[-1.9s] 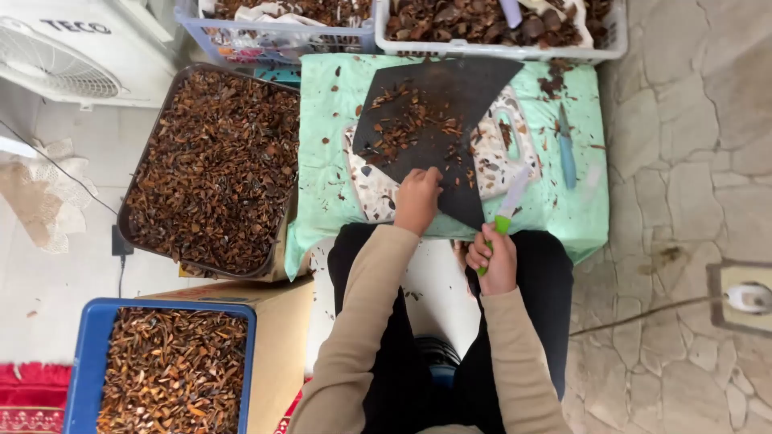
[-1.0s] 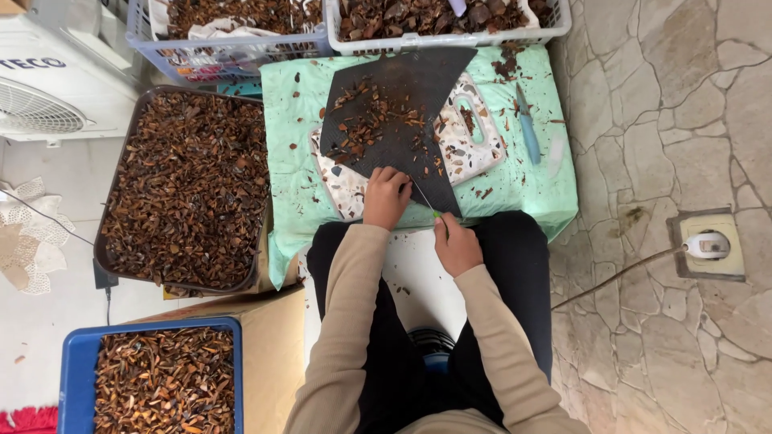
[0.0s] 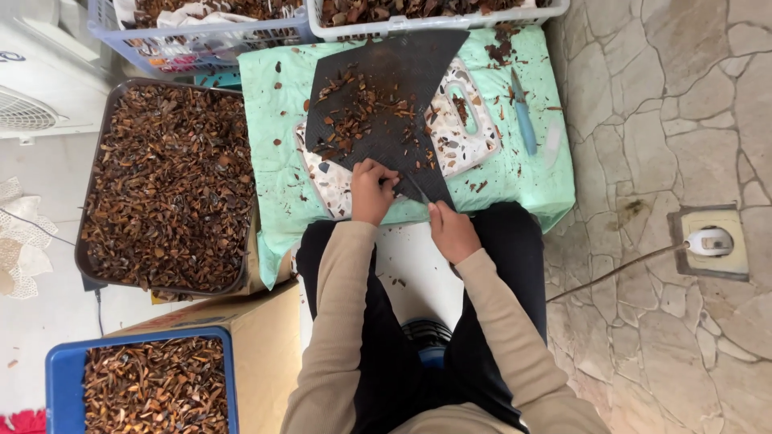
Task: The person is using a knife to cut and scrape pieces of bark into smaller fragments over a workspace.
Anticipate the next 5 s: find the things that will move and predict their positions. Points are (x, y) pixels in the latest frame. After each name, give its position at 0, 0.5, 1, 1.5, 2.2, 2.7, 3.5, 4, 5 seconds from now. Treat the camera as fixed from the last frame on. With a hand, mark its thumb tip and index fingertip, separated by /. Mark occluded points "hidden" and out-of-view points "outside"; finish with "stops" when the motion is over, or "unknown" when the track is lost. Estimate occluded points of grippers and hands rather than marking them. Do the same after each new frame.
green-handled knife: (427, 201) (425, 202) (420, 201) (422, 203) (418, 198) (429, 202) (429, 202) (422, 204) (449, 188)
small dark bark piece: (392, 182) (390, 181) (390, 180) (389, 180) (388, 180) (386, 181) (392, 181) (391, 182) (409, 173)
left hand: (394, 179)/(393, 177) (392, 178)/(393, 177) (392, 178)/(391, 179) (391, 179)/(390, 178) (391, 179)/(389, 178) (390, 180)/(389, 179) (396, 179)/(395, 180) (396, 180)/(395, 181) (413, 184)/(406, 165)
right hand: (434, 205)/(435, 224) (428, 207)/(439, 224) (420, 207)/(429, 220) (426, 212)/(431, 230) (420, 203)/(430, 220) (429, 208)/(441, 222) (429, 211)/(434, 225) (422, 211)/(429, 225) (444, 191)/(449, 211)

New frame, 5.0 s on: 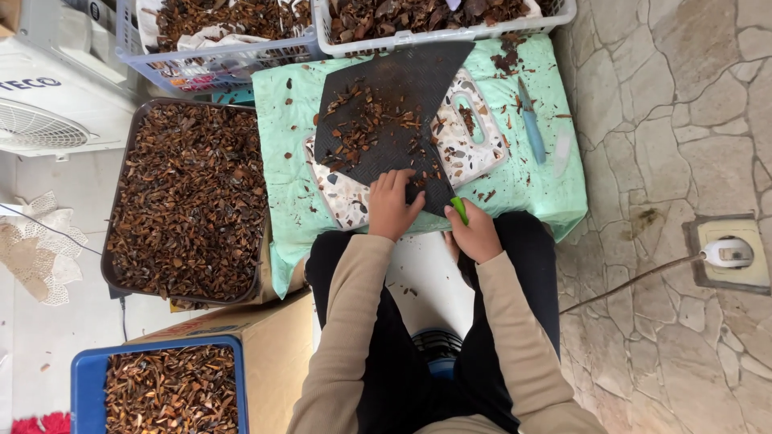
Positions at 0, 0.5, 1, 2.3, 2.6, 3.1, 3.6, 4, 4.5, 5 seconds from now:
green-handled knife: (455, 199) (454, 196) (479, 203) (482, 204) (476, 204) (480, 205) (478, 208) (478, 206) (470, 199) (466, 200)
left hand: (419, 195)/(412, 176) (431, 182)/(425, 179) (395, 162)/(390, 165) (418, 179)/(414, 167) (415, 170)/(409, 173) (323, 192)/(316, 195) (190, 349)/(175, 368) (354, 200)/(340, 186) (361, 166)/(356, 161) (356, 170)/(347, 156)
right hand: (450, 202)/(454, 222) (447, 207)/(450, 225) (467, 216)/(471, 227) (470, 217)/(471, 226) (466, 216)/(468, 227) (469, 220)/(470, 229) (466, 222)/(476, 235) (467, 219)/(469, 229) (461, 213)/(462, 226) (458, 212)/(461, 227)

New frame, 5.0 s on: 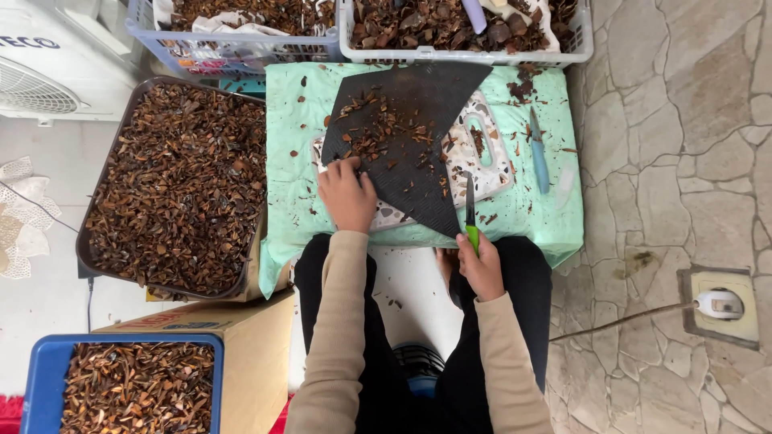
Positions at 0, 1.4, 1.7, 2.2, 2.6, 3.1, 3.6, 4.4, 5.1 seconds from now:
green-handled knife: (470, 223) (436, 233) (445, 231) (434, 233) stops
left hand: (363, 179)/(356, 164) (408, 199)/(402, 196) (407, 198)/(402, 197) (410, 202)/(406, 202) (408, 203)/(405, 203) (409, 201)/(405, 203) (411, 200)/(404, 204) (411, 202)/(406, 204) (410, 216)/(412, 205)
right hand: (461, 234)/(462, 249) (442, 242)/(439, 257) (450, 239)/(444, 254) (438, 243)/(436, 255) (434, 238)/(440, 245) (438, 238)/(443, 242) (437, 236)/(445, 246) (439, 231)/(445, 245) (443, 236)/(445, 256)

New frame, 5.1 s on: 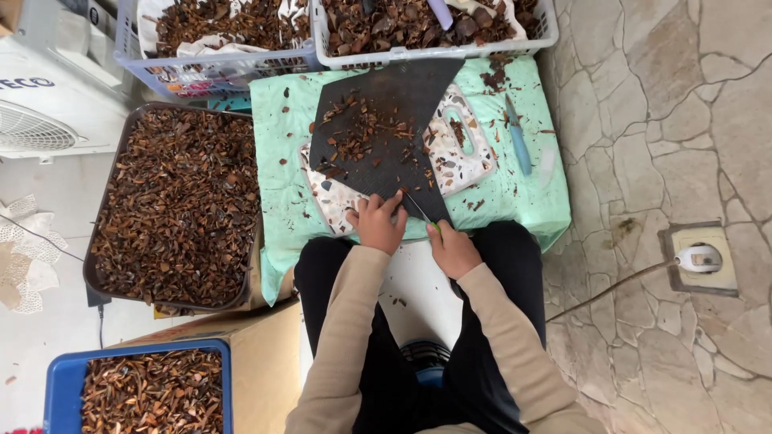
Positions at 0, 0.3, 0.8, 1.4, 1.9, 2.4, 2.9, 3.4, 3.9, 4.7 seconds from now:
green-handled knife: (426, 218) (427, 219) (430, 211) (428, 219) (434, 230) (451, 215) (476, 207) (511, 224) (521, 231) (513, 224)
left hand: (399, 210)/(400, 199) (401, 212)/(400, 197) (406, 214)/(400, 195) (404, 214)/(398, 197) (397, 200)/(396, 195) (413, 191)/(417, 186) (411, 191)/(410, 188) (407, 201)/(409, 203) (410, 205)/(406, 204) (260, 292)/(261, 292)
right hand: (432, 225)/(437, 245) (429, 222)/(439, 238) (430, 212)/(444, 232) (427, 219)/(441, 238) (435, 233)/(443, 256) (448, 217)/(447, 239) (471, 209)/(466, 230) (505, 225)/(495, 244) (517, 232)/(503, 249) (508, 225)/(495, 241)

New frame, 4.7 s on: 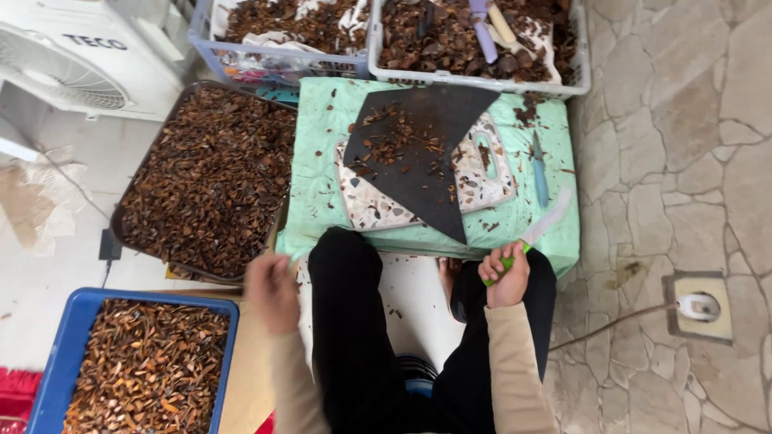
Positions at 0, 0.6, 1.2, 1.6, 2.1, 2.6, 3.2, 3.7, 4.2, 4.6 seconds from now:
green-handled knife: (526, 241) (522, 247) (529, 244) (551, 241) (536, 219) (529, 219) (533, 225) (547, 230) (562, 243) (546, 221)
left hand: (284, 258)/(285, 258) (120, 348)/(132, 379) (269, 232)/(267, 247) (266, 155)/(261, 146) (217, 139)/(179, 143) (228, 157)/(221, 156) (252, 150)/(243, 139) (207, 169)/(194, 163) (242, 161)/(241, 149) (237, 152)/(236, 155)
right hand: (521, 242)/(507, 255) (519, 245)/(504, 261) (528, 243)/(513, 257) (545, 238)/(532, 253) (535, 218)/(520, 232) (527, 218)/(512, 233) (529, 225)/(515, 241) (543, 229)/(526, 242) (557, 243)/(541, 253) (543, 219)/(527, 235)

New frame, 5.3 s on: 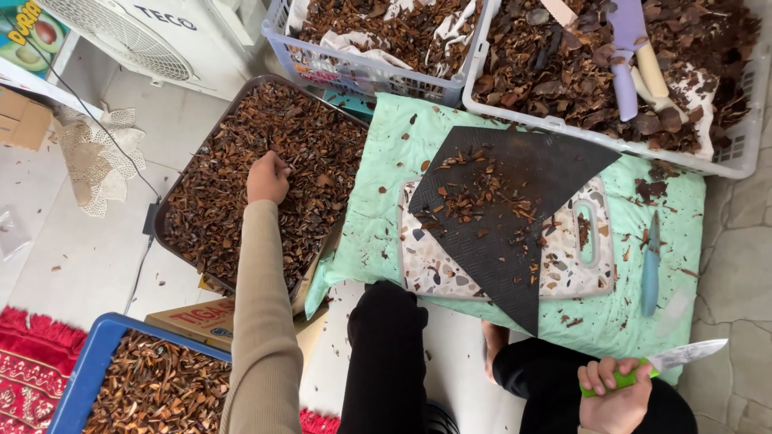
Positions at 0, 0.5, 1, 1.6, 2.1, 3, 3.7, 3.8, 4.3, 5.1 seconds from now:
green-handled knife: (653, 365) (650, 363) (655, 371) (665, 393) (653, 389) (645, 404) (627, 409) (620, 405) (529, 346) (505, 342)
thin brown bark strip: hidden hidden hidden hidden hidden (275, 183) (383, 232) (399, 240) (480, 277) (491, 289)
left hand: (284, 170)/(280, 173) (290, 179)/(289, 175) (283, 179)/(281, 177) (289, 199)/(293, 201) (293, 200)/(296, 201) (279, 181)/(271, 187) (493, 274)/(489, 277) (490, 272)/(485, 276) (482, 283)/(482, 274) (492, 289)/(487, 291)
right hand: (648, 361)/(621, 375) (645, 360)/(621, 376) (648, 368)/(623, 381) (654, 388)/(633, 400) (642, 384)/(621, 397) (635, 401)/(608, 409) (617, 411)/(592, 418) (613, 405)/(588, 412) (534, 359)/(513, 360) (506, 359)/(498, 356)

